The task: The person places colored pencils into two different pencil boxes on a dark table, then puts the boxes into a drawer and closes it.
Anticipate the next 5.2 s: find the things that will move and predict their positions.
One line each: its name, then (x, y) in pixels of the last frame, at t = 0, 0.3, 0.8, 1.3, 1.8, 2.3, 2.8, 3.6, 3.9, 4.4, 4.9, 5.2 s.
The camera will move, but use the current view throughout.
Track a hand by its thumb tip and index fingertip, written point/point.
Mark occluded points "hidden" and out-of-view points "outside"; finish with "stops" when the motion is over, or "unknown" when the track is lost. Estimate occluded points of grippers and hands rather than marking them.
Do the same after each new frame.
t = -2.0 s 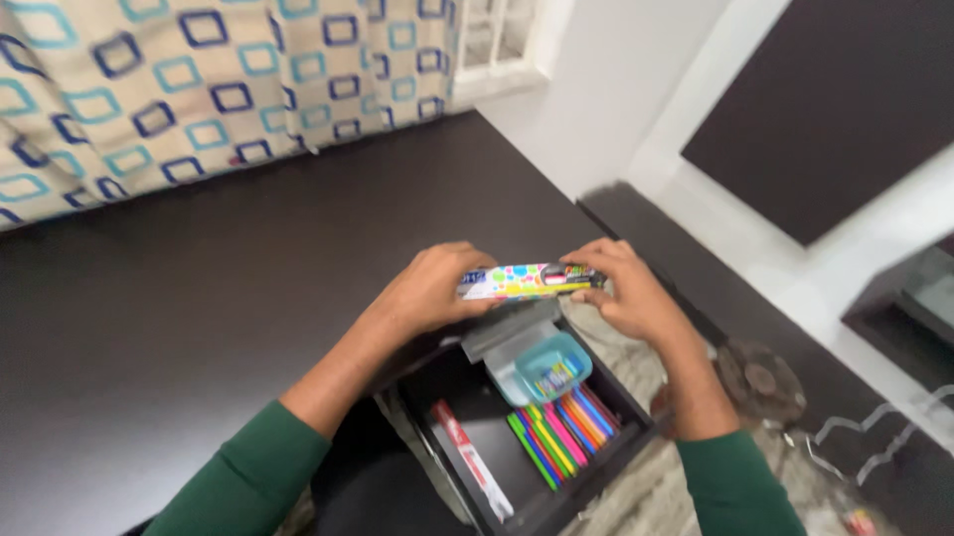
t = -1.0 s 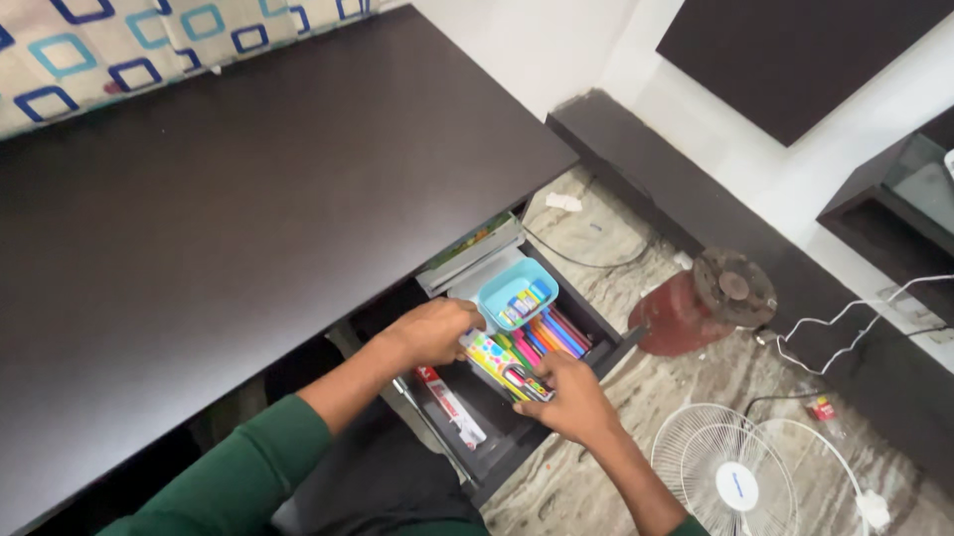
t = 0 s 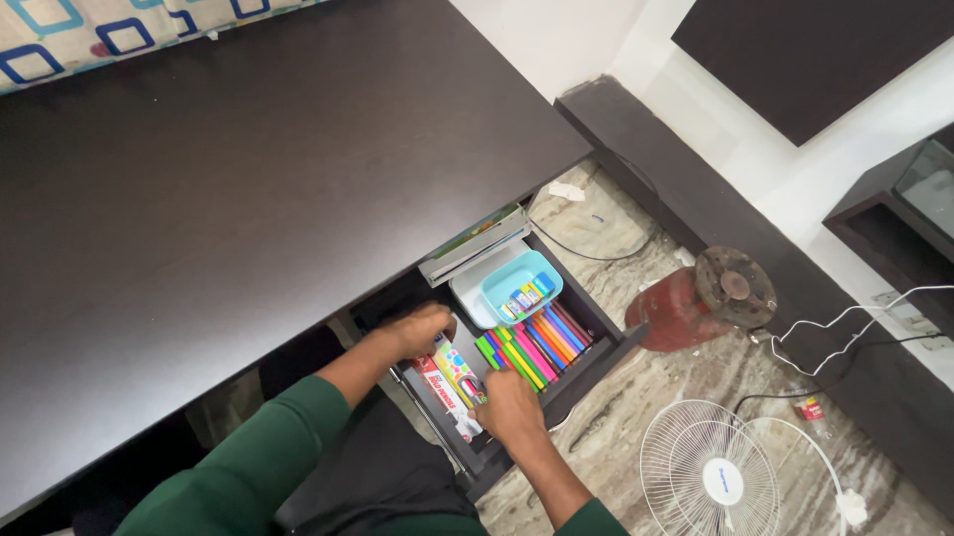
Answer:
colorful dotted pencil box: (459, 375) (460, 376) (419, 381) stops
small light blue plastic container: (523, 287) (523, 287) (523, 287) (510, 287) (476, 328) (439, 340) (436, 320) (442, 312) (444, 315) (450, 322) (469, 350) (485, 366)
left hand: (430, 353)/(452, 340) (428, 354)/(454, 339) (450, 339)/(455, 323) (488, 311)/(473, 293) (457, 314)/(440, 303) (410, 320)/(406, 316) (412, 306)/(408, 298) (449, 331)/(414, 291) (465, 359)/(419, 283) (454, 373)/(428, 284) (463, 404)/(465, 303) (449, 346)/(448, 324)
right hand: (471, 413)/(492, 392) (475, 413)/(490, 396) (503, 332)/(518, 347) (527, 302)/(527, 318) (503, 328)/(512, 329) (467, 335)/(478, 331) (468, 311)/(475, 311) (585, 313)/(635, 304) (593, 328)/(646, 310) (490, 325)/(502, 320) (500, 353)/(503, 341) (517, 358)/(514, 351)

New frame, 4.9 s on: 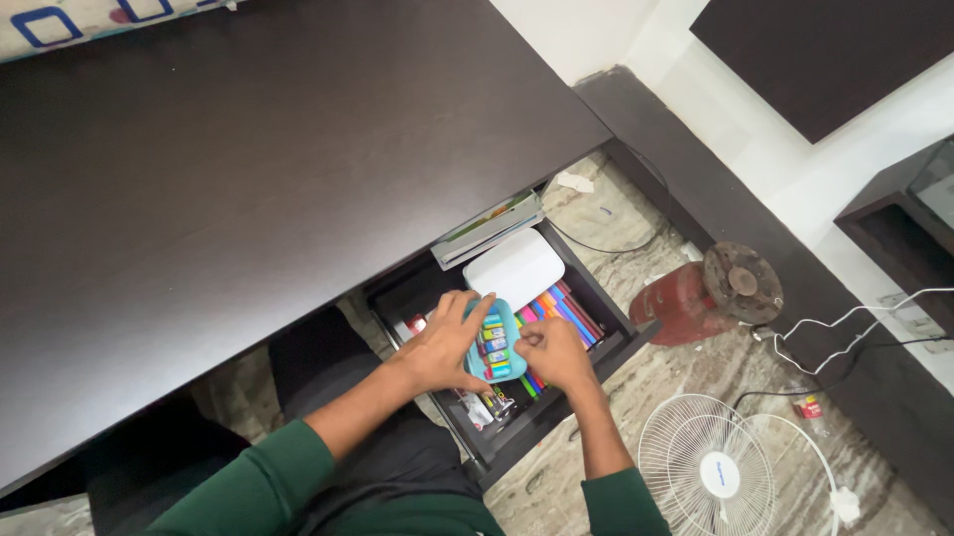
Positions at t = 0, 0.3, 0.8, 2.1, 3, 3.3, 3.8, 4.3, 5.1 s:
small light blue plastic container: (495, 341) (507, 358) (506, 359) (424, 280) (424, 280) (424, 280) hidden hidden hidden
dark desk drawer: (513, 353) (513, 353) (513, 353) (509, 342) (483, 283) (476, 273) (474, 259) (476, 249) (471, 244)
left hand: (483, 395)/(491, 293) (470, 335)/(469, 312) (447, 341)/(455, 336) (530, 421)/(564, 363) (479, 339)/(516, 294) (468, 324)/(500, 280) (449, 292)/(482, 269) (437, 298)/(445, 283) (433, 267)/(425, 255)
right hand: (519, 345)/(522, 334) (536, 352)/(533, 345) (533, 346)/(534, 337) (612, 314)/(657, 294) (567, 252)/(612, 237) (554, 238)/(600, 224) (542, 220)/(585, 206) (541, 217)/(579, 200) (543, 199)/(536, 198)

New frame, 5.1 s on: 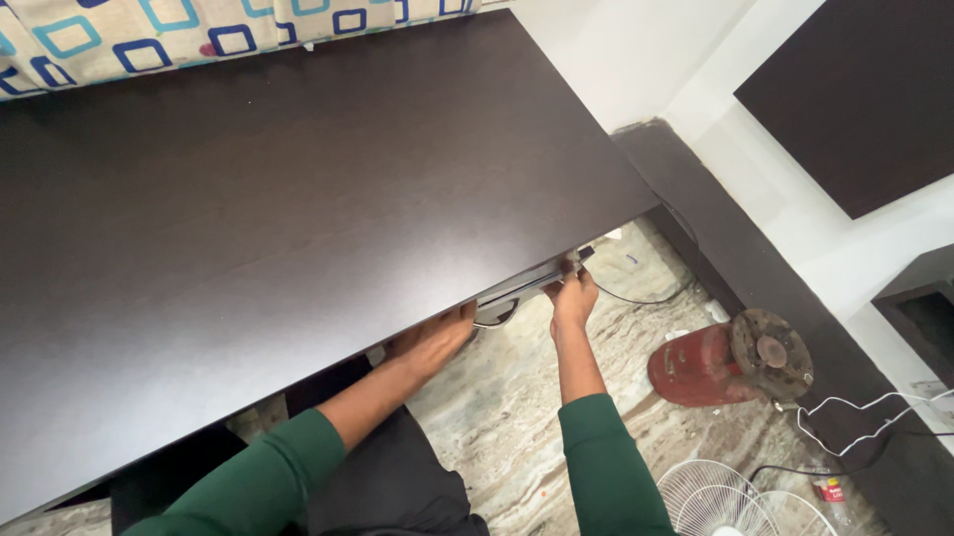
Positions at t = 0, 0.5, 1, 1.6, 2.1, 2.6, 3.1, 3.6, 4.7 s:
dark desk drawer: (504, 302) (503, 298) (511, 298) (417, 336) stops
left hand: (460, 316)/(453, 302) (479, 296)/(467, 278) (477, 309)/(496, 283) (480, 341)/(489, 332) (391, 192)/(394, 150) (62, 139)/(60, 109) (46, 176)/(24, 129) (227, 264)/(196, 209) (490, 304)/(471, 294)
right hand: (573, 258)/(566, 255) (565, 258)/(578, 256) (585, 256)/(588, 248) (606, 260)/(632, 257) (555, 144)/(576, 126) (225, 98)/(235, 67) (186, 138)/(173, 105) (296, 224)/(297, 178) (544, 261)/(545, 256)

